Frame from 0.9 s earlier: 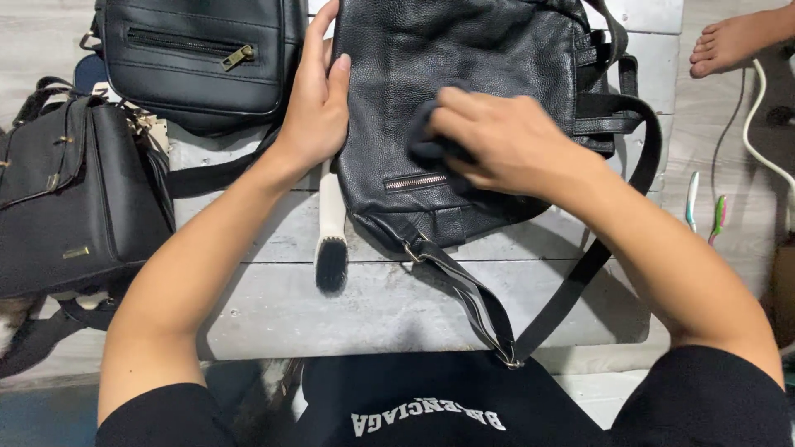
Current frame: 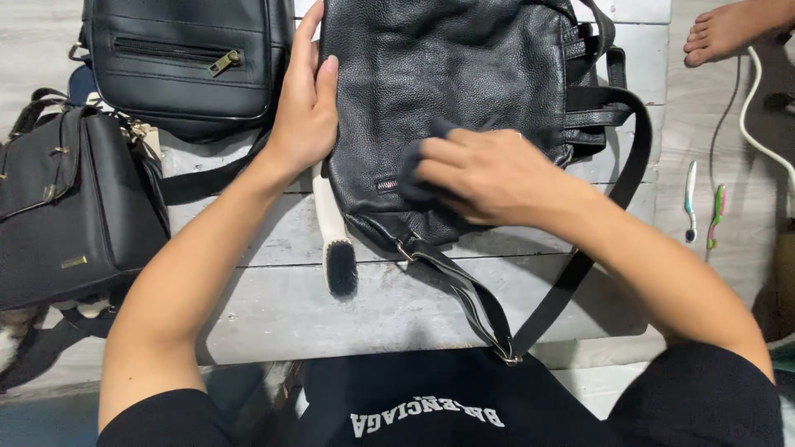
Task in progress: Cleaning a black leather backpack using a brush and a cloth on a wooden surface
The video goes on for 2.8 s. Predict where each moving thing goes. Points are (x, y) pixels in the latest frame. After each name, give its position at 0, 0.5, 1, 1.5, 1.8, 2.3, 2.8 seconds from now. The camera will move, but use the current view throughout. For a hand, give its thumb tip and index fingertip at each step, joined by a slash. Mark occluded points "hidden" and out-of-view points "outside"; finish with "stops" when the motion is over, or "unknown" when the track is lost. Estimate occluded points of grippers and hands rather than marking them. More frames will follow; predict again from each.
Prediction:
dark cleaning cloth: (425, 171) (519, 120) (517, 146) (353, 196) (442, 174) (524, 104) (631, 14)
left hand: (331, 59)/(320, 8) (332, 59)/(321, 8) (333, 60)/(319, 11) (335, 60)/(321, 13) (333, 57)/(321, 9) (332, 64)/(319, 10) (308, 173)/(288, 142)
right hand: (441, 193)/(429, 174) (519, 106)/(538, 92) (515, 140)/(532, 116) (371, 210)/(359, 195) (470, 199)/(441, 175) unknown

